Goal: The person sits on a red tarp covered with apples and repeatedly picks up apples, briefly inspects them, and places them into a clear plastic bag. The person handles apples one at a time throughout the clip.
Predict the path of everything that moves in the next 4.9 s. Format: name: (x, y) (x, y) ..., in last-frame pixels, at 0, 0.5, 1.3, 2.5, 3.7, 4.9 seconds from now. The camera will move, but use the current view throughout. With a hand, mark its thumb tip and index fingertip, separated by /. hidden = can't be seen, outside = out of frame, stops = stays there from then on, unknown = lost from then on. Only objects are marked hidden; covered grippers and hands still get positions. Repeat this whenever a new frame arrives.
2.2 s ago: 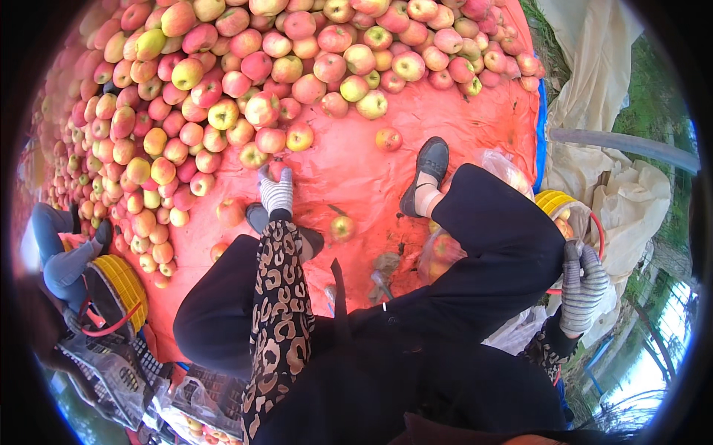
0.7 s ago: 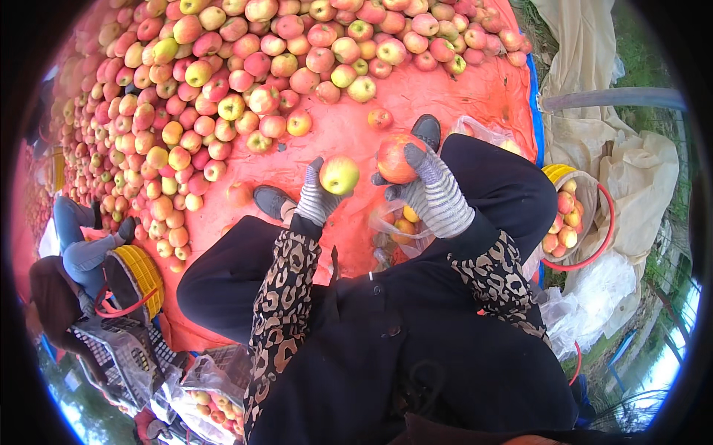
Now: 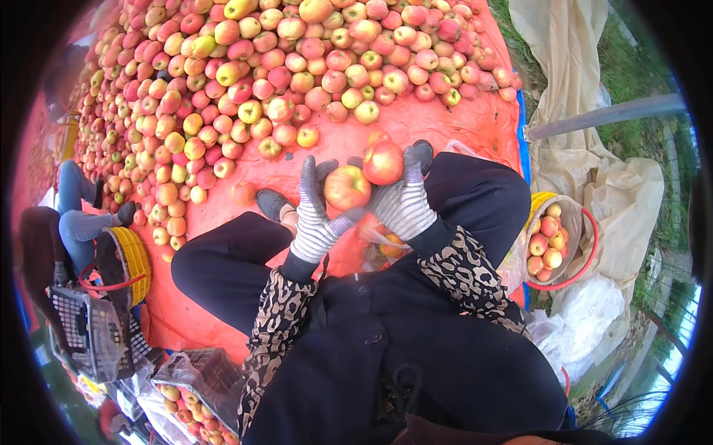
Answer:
red apple: (383, 162) (367, 181) (265, 254) (182, 304) stops
yellow-green apple with red blush: (346, 188) (335, 201) (252, 208) (187, 299) hidden hidden
small red-yellow apple: hidden hidden hidden (225, 232) (335, 146) (321, 152)
pale yellow apple: hidden hidden hidden hidden (184, 239) (212, 190)
left hand: (363, 214)/(311, 157) (308, 180)/(340, 188) (226, 230)/(264, 201) (238, 235)/(214, 239) (194, 226)/(177, 234) (189, 197)/(212, 177)
right hand: (416, 148)/(365, 152) (379, 167)/(367, 169) (317, 267)/(293, 230) (359, 234)/(355, 220) (343, 127)/(332, 140) (335, 140)/(322, 149)

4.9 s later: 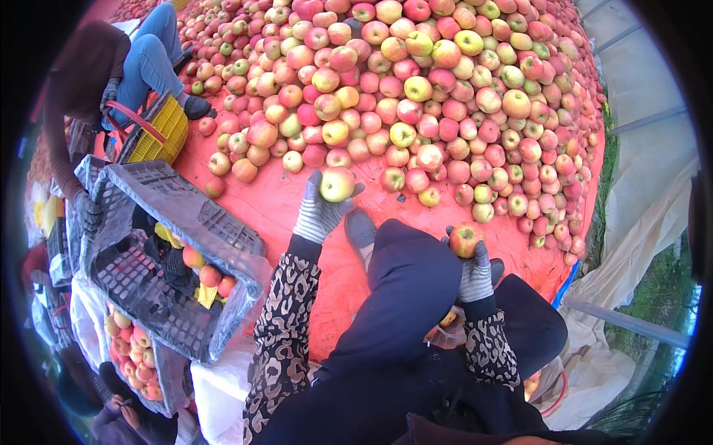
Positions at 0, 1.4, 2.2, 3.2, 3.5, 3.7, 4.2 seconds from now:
small red-yellow apple: (465, 240) outside hidden hidden hidden hidden hidden
yellow-orange apple: hidden (452, 278) (452, 278) (389, 212) (387, 218) (399, 221) (387, 186)
left hand: (310, 171)/(342, 170) (485, 184)/(489, 168) (447, 210)/(449, 198) (397, 226)/(383, 200) (394, 234)/(384, 205) (403, 209)/(399, 214) (362, 161)/(393, 168)
right hand: (483, 242)/(455, 230) outside (470, 358)/(485, 344) (575, 318)/(590, 303) (483, 310)/(491, 292) (482, 308)/(488, 289) (464, 310)/(469, 292)

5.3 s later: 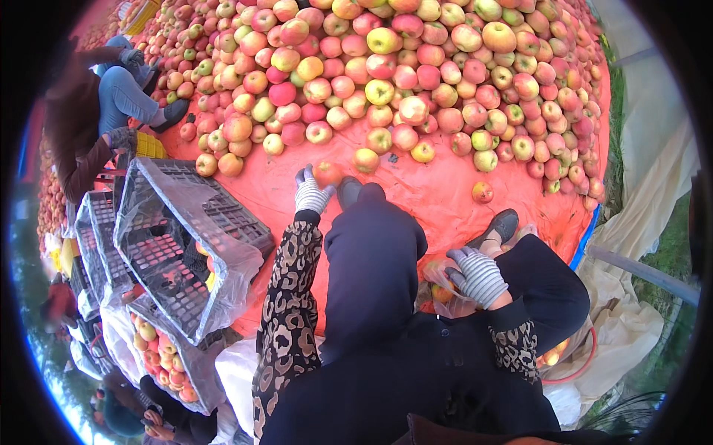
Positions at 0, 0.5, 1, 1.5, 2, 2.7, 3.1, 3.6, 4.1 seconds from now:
large orange-red and yellow apple: (328, 175) (326, 181) (288, 197) (393, 250) (494, 275) (568, 334) (567, 347) hidden hidden
left hand: (333, 187)/(309, 166) (299, 170)/(331, 167) (280, 224)/(277, 190) (421, 305)/(386, 290) (491, 319)/(508, 247) (496, 205)/(498, 167) (423, 170)/(418, 148) (395, 170)/(388, 162) (457, 202)/(465, 178)
right hand: (450, 272)/(453, 255) (443, 274)/(446, 257) (445, 272)/(446, 253) (480, 283)/(456, 237) (532, 318)/(514, 262) (572, 343)/(568, 326) (571, 335)/(567, 335) (639, 302)/(645, 289) (634, 271)/(626, 246)

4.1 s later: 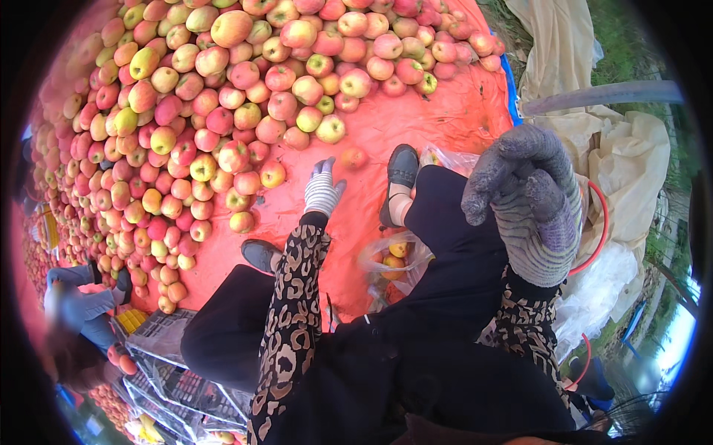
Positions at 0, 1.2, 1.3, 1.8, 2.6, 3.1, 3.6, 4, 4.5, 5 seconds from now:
red apple with yellow patch: (353, 158) (465, 209) (459, 238) hidden hidden hidden hidden hidden hidden hidden
large red and yellow apple: (233, 156) (233, 156) (233, 156) (233, 156) (232, 153) (248, 180) (197, 304) (173, 388) (197, 399) (198, 420)
left hand: (342, 184)/(331, 158) (395, 174)/(399, 119) (352, 168)/(356, 127) (257, 195)/(257, 191) (246, 148)/(216, 152) (220, 181)/(248, 161) (233, 298)/(178, 266) (176, 397)/(170, 377) (211, 382)/(191, 397) (218, 395)/(197, 417)
right hand: (542, 179)/(501, 137) (517, 267)/(510, 237) (483, 283)/(495, 250) (506, 249)/(519, 228) (352, 302)/(337, 278) (367, 282)/(359, 259) (346, 264)/(334, 241) (357, 263)/(343, 242) (364, 247)/(352, 230) (362, 241)/(351, 224)

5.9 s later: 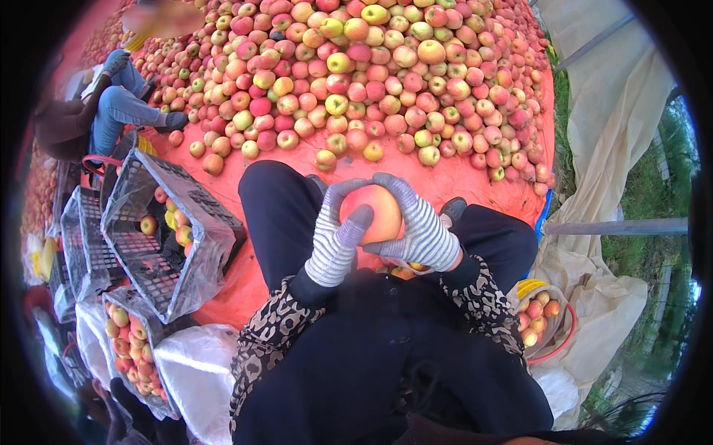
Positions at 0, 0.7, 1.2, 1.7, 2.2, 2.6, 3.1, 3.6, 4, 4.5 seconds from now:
large red and yellow apple: (371, 215) (355, 223) (359, 230) (358, 232) (362, 237) (266, 221) (188, 247) hidden hidden hidden
yellow-green apple with red streaks: (325, 160) (325, 160) (325, 160) (325, 160) (325, 160) (325, 160) (325, 160) (325, 160) (326, 161) (341, 134)
left hand: (371, 213)/(361, 184) (337, 219)/(342, 197) (347, 229)/(348, 208) (347, 232)/(344, 204) (335, 219)/(336, 203) (245, 240)/(255, 206) (191, 246)/(179, 247) (247, 127)/(246, 118) (336, 174)/(314, 154) (318, 123)/(343, 133)
right hand: (365, 250)/(377, 180) (354, 261)/(363, 185) (357, 266)/(362, 195) (359, 271)/(359, 199) (362, 272)/(360, 204) (374, 254)/(347, 212) (395, 245)/(385, 220) (402, 217)/(396, 197) (419, 238)/(417, 223) (418, 245)/(414, 228)

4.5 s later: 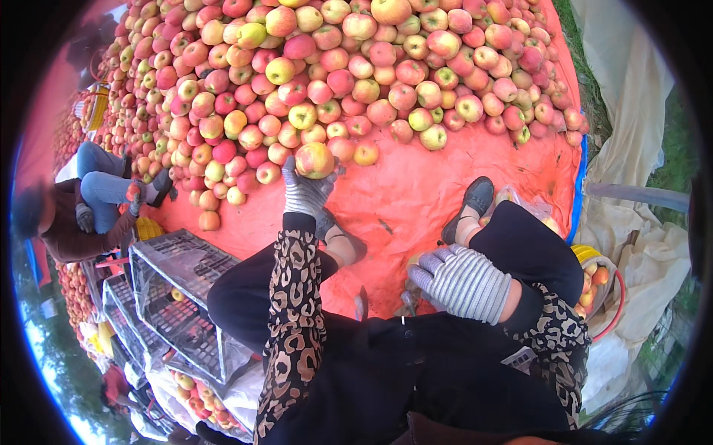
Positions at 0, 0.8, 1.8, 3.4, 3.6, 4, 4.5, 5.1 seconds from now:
yellow-green apple with red streaks: (314, 160) (164, 294) hidden hidden hidden hidden hidden hidden
pinkish-red apple: (341, 149) (341, 149) (341, 149) (341, 149) (341, 149) (341, 149) (320, 178) (377, 179)
left hand: (284, 156)/(319, 150) (172, 285)/(154, 291) (333, 179)/(321, 150) (209, 308)/(204, 314) (178, 280)/(168, 279) (308, 188)/(304, 163) (328, 187)/(305, 166) (342, 168)/(369, 159)
right hand: (433, 293)/(425, 273) (428, 283)/(423, 265) (430, 294)/(424, 274) (428, 275)/(425, 262) (428, 279)/(422, 262) (431, 286)/(425, 267) (430, 294)/(425, 281) (420, 211)/(412, 187)

